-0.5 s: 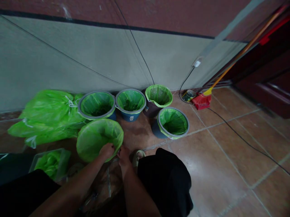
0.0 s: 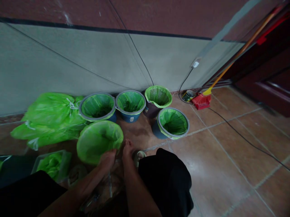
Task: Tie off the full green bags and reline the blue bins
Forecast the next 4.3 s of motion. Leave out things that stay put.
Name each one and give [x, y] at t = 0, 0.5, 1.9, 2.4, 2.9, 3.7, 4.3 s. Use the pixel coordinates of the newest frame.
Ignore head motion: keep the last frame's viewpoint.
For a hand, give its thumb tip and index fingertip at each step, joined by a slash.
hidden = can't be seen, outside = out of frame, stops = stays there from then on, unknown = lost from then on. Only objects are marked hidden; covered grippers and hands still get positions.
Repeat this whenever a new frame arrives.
green plastic bin liner: [100, 142] [96, 144] [99, 146] [98, 147] [97, 147] [97, 148] [98, 144]
left hand: [114, 157]/[117, 155] [117, 148]/[115, 147] unknown

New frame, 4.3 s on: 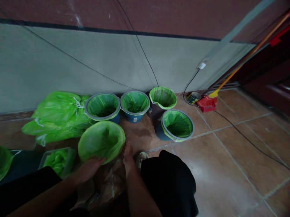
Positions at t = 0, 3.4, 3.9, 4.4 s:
green plastic bin liner: [101, 142] [100, 146] [96, 150] [87, 149]
right hand: [128, 141]/[122, 142] [123, 131]/[128, 126] [102, 122]/[102, 119] unknown

